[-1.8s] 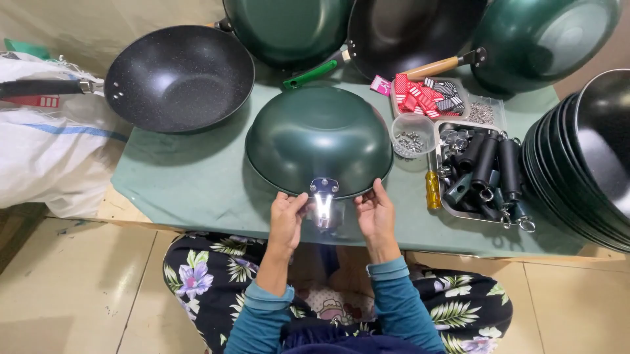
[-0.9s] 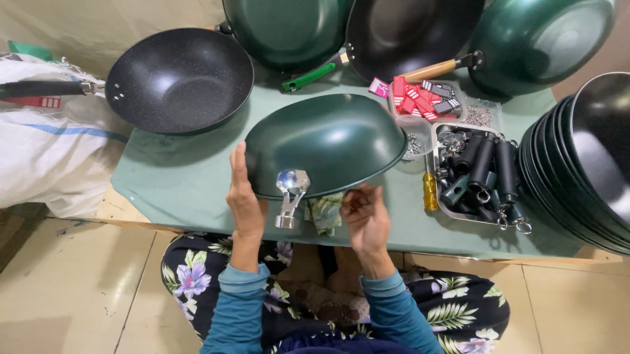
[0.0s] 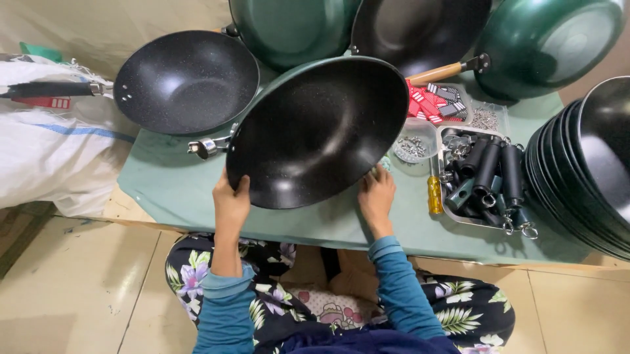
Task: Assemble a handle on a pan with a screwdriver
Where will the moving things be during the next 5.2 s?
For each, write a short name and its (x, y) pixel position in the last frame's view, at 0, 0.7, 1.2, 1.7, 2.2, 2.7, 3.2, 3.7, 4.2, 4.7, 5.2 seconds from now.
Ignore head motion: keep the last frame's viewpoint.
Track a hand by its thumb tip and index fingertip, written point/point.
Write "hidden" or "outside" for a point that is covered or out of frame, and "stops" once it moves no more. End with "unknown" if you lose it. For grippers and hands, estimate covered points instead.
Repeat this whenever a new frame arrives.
green wok with black interior and metal handle bracket: (318, 133) (318, 159) (339, 172) (337, 171) (332, 166) stops
yellow-handled screwdriver: (434, 184) (434, 184) (434, 184) (434, 184) (437, 188) (432, 186) (413, 211) (442, 203) (359, 145) (316, 149) (313, 154)
left hand: (241, 175)/(233, 157) (265, 199)/(262, 195) (282, 203)/(277, 200) (278, 200)/(274, 187) (244, 193)/(262, 193) (337, 226)/(340, 231) (335, 232)/(337, 232) (288, 203)/(264, 179) (292, 196)/(263, 175) (252, 164)/(253, 153) (261, 153)/(264, 147)
right hand: (362, 179)/(365, 173) (378, 185)/(384, 169) (396, 200)/(393, 195) (398, 203)/(398, 196) (422, 217)/(425, 207) (416, 212)/(422, 207) (421, 234)/(426, 236) (438, 242)/(438, 216) (383, 170)/(380, 156) (341, 163)/(336, 151) (339, 167)/(333, 154)

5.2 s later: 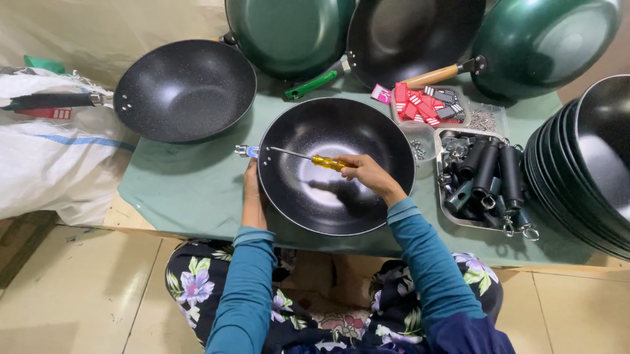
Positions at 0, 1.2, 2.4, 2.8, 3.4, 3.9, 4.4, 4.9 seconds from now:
right hand: (341, 171)/(335, 159) (339, 166)/(336, 146) (347, 154)/(347, 143) (348, 150)/(348, 149) (350, 149)/(350, 149) (352, 154)/(353, 147) (354, 154)/(354, 145) (355, 155)/(356, 143)

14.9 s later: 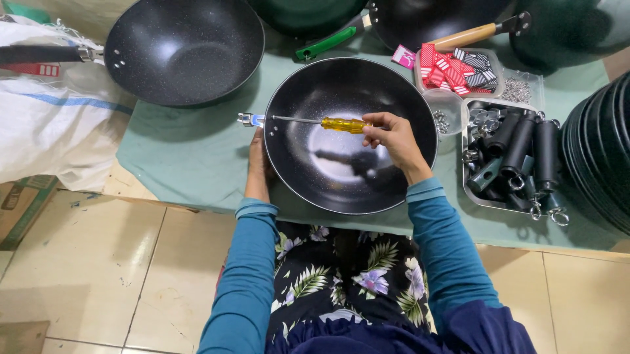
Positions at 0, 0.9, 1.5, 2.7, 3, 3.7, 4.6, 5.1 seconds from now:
left hand: (267, 129)/(268, 124) (269, 132)/(276, 134) stops

